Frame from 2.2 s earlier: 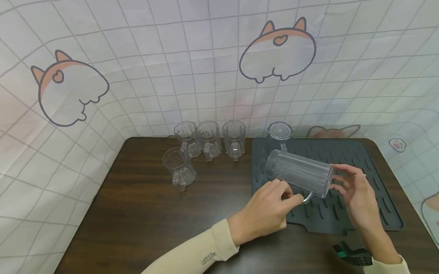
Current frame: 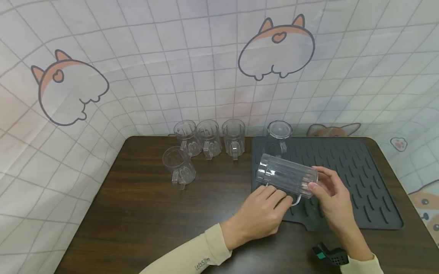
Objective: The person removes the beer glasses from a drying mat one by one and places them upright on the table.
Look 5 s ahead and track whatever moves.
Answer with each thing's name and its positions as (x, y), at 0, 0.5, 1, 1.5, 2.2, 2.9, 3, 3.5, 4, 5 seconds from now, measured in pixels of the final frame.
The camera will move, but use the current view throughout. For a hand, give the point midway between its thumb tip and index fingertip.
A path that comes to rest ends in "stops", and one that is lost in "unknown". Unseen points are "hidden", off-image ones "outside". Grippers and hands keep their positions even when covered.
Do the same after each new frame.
clear beer mug with handle: (287, 175) (291, 171) (292, 164) (285, 164) (282, 164) (280, 162) (280, 162) (276, 160) (266, 157) (238, 158)
left hand: (283, 198) (269, 184) (254, 173) (254, 173) (258, 172) (255, 171) (255, 170) (252, 171) (242, 168) (232, 173)
right hand: (305, 174) (311, 171) (314, 165) (306, 165) (303, 166) (302, 164) (301, 163) (305, 160) (331, 158) (350, 185)

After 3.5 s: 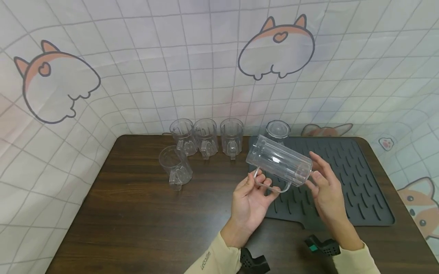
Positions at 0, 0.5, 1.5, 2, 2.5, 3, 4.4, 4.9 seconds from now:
clear beer mug with handle: (279, 161) (270, 157) (240, 159) (218, 161) (205, 162) (201, 163) stops
left hand: (253, 172) (244, 169) (233, 174) (215, 177) (205, 178) (202, 179) (192, 182) (210, 173)
right hand: (305, 160) (330, 159) (345, 185) (346, 197) stops

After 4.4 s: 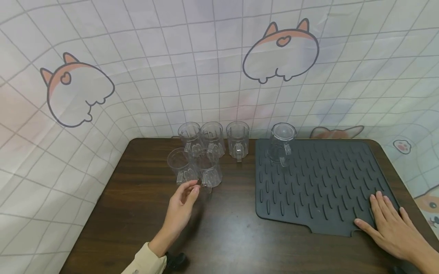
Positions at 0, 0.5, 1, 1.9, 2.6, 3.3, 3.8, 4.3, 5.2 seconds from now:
left hand: (198, 183) (215, 174) (248, 169) (274, 161) (280, 156) (283, 155) (283, 156) (280, 158) (276, 163)

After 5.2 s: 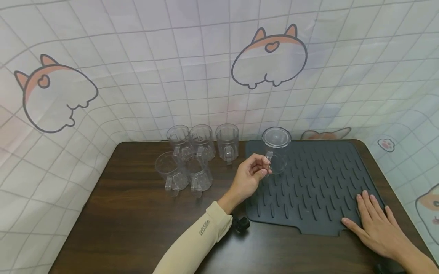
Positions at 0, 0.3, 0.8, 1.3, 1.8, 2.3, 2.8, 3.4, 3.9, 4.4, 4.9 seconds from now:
clear beer mug with handle: (276, 149) (277, 152) (276, 155) (273, 157) (272, 160) (270, 161) (269, 167) (271, 172) (272, 172) stops
left hand: (266, 166) (265, 170) (263, 174) (261, 175) (256, 181) (263, 182) (264, 188) (264, 194) (267, 194) (270, 196) (266, 191)
right hand: (345, 203) (345, 202) (345, 202) (346, 200) (342, 183) (330, 170) (315, 167) (298, 168) (289, 174) stops

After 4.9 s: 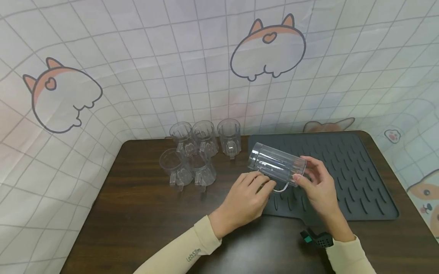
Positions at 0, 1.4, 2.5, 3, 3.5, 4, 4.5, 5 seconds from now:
clear beer mug with handle: (277, 164) (275, 156) (267, 157) (269, 155) (267, 156) (260, 154) (250, 154) (236, 156)
left hand: (268, 184) (242, 164) (240, 166) (241, 165) (241, 166) (235, 166) (232, 167) (231, 173)
right hand: (294, 166) (293, 159) (284, 161) (285, 161) (288, 158) (306, 154) (327, 159) (342, 166)

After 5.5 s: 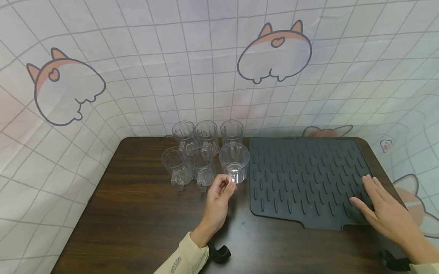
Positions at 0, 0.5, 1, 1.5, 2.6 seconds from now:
right hand: (352, 185) (354, 195) (354, 199) stops

